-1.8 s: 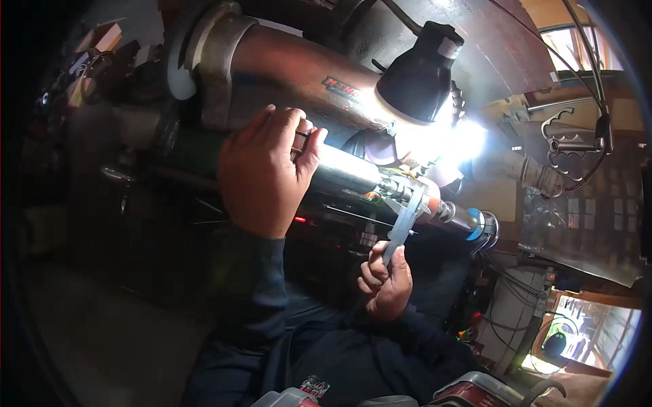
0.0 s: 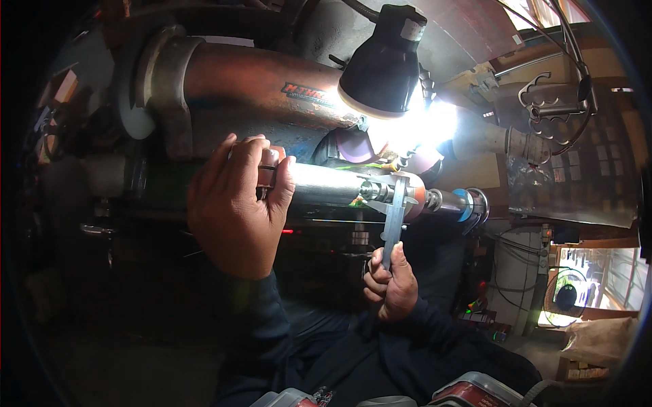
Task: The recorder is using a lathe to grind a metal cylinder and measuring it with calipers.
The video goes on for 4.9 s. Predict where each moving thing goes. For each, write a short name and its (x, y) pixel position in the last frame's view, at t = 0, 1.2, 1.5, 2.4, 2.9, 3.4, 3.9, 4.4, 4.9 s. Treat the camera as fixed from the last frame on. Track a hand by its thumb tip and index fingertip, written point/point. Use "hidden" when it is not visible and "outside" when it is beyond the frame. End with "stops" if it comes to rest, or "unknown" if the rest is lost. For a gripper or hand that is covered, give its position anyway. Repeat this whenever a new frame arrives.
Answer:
steel vernier caliper: (394, 218) (393, 219) (394, 220) (395, 220) (392, 221) (458, 220) (473, 266) hidden hidden
left hand: (288, 158)/(269, 143) (289, 160)/(269, 144) (286, 160)/(268, 143) (287, 160)/(269, 143) (284, 163)/(265, 144) (266, 153)/(252, 136) (203, 131)/(200, 121) (194, 131)/(190, 112) (222, 116)/(210, 105)
right hand: (403, 242)/(376, 260) (404, 242)/(377, 263) (404, 242)/(376, 264) (404, 243)/(376, 265) (403, 243)/(374, 266) (456, 251)/(435, 241) (471, 271)/(468, 274) (465, 239)/(469, 234) (477, 236)/(483, 234)

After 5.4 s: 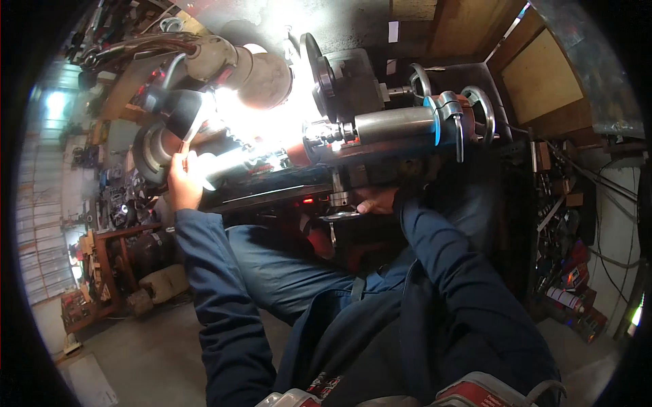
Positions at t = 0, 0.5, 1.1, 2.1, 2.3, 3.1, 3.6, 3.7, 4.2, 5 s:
short metal camshaft workpiece: (269, 160) (269, 160) (269, 160) (269, 160) (269, 160) (284, 152) (283, 150) (280, 151) (286, 153) (289, 152)
left hand: (192, 154)/(191, 158) (192, 154)/(192, 160) (193, 153)/(192, 157) (193, 153)/(192, 159) (195, 153)/(193, 153) (200, 149)/(195, 140) (200, 155)/(191, 141) (199, 156)/(188, 141) (200, 157)/(183, 138) (200, 156)/(182, 137)
right hand: (358, 210)/(336, 192) (333, 219)/(335, 196) (330, 219)/(336, 197) (325, 220)/(339, 204) (326, 218)/(335, 202) (474, 143)/(481, 121) (476, 139)/(495, 121) (478, 137)/(496, 119) (470, 79)/(466, 77) (473, 78)/(472, 81)

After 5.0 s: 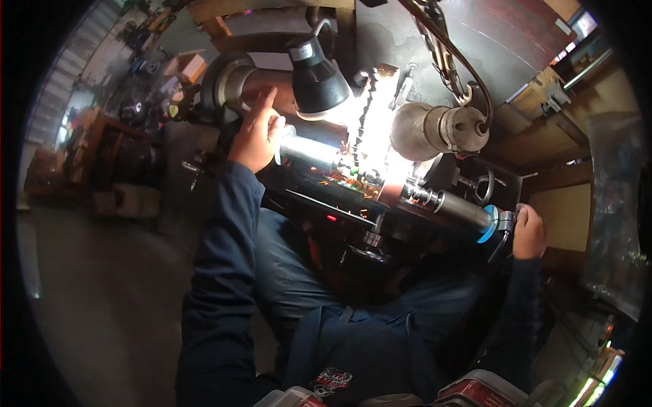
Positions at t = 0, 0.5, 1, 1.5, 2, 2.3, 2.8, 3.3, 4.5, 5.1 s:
short metal camshaft workpiece: (359, 174) (365, 169) (370, 168) (381, 169) (396, 170) (396, 165) (378, 166) (369, 169) (358, 174) (348, 173)
right hand: (524, 207)/(521, 207) (501, 255)/(514, 236) (490, 234)/(506, 215) (530, 213)/(529, 201) (500, 211)/(497, 220) (517, 206)/(511, 213) (527, 237)/(534, 222) (504, 255)/(522, 238) (498, 203)/(497, 212) (506, 201)/(503, 208)

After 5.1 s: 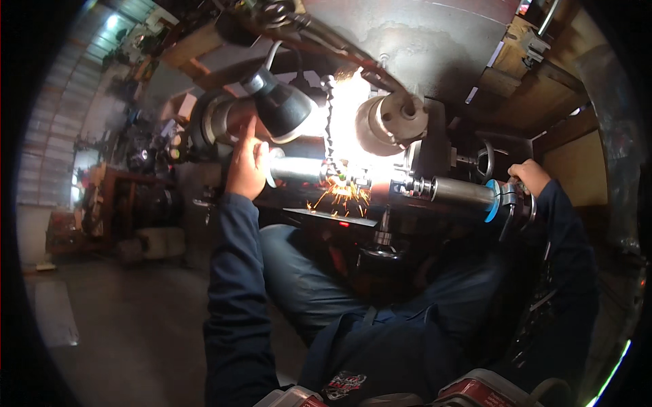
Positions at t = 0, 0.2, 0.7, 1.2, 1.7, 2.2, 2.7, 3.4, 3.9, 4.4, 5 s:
right hand: (512, 170)/(511, 178) (502, 173)/(504, 183) (492, 181)/(494, 190) (527, 177)/(524, 171) (514, 183)/(513, 186) (517, 186)/(519, 187) (529, 188)/(526, 177) (523, 225)/(530, 210) (527, 178)/(522, 176) (529, 215)/(535, 197) (510, 235)/(530, 225)

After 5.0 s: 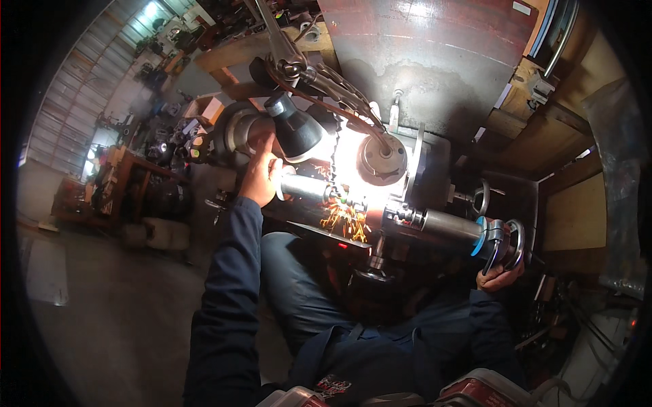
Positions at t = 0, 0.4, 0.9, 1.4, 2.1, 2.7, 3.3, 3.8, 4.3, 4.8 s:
chrome spindle handwheel: (513, 245) (516, 241) (522, 239) (523, 236) (526, 237) (523, 234) (518, 241) (525, 239) (522, 240) (529, 238)
short metal camshaft workpiece: (347, 200) (358, 197) (384, 191) (386, 189) (397, 189) (396, 192) (386, 194) (397, 196) (395, 194) (404, 195)
left hand: (278, 161)/(274, 135) (284, 159)/(276, 135) (293, 155)/(280, 131) stops
right hand: (497, 270)/(517, 262) (497, 259)/(520, 244) (520, 252)/(535, 246) (528, 221)/(533, 215) (518, 217)/(522, 224) (516, 210)/(515, 212) (529, 237)/(532, 220) (530, 217)/(526, 212) (531, 231)/(531, 218) (530, 214)/(523, 214)

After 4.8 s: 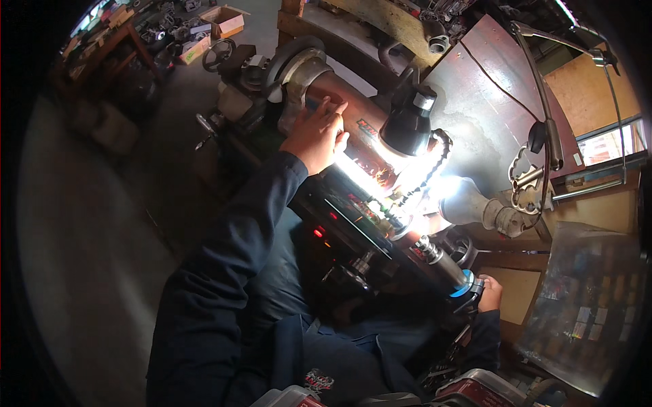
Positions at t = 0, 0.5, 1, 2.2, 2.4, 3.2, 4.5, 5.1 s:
left hand: (342, 134)/(346, 104) (342, 134)/(346, 104) (343, 133)/(347, 102) (344, 134)/(341, 114) (345, 134)/(342, 115) (342, 133)/(347, 102) (339, 134)/(342, 108) (343, 134)/(338, 124)

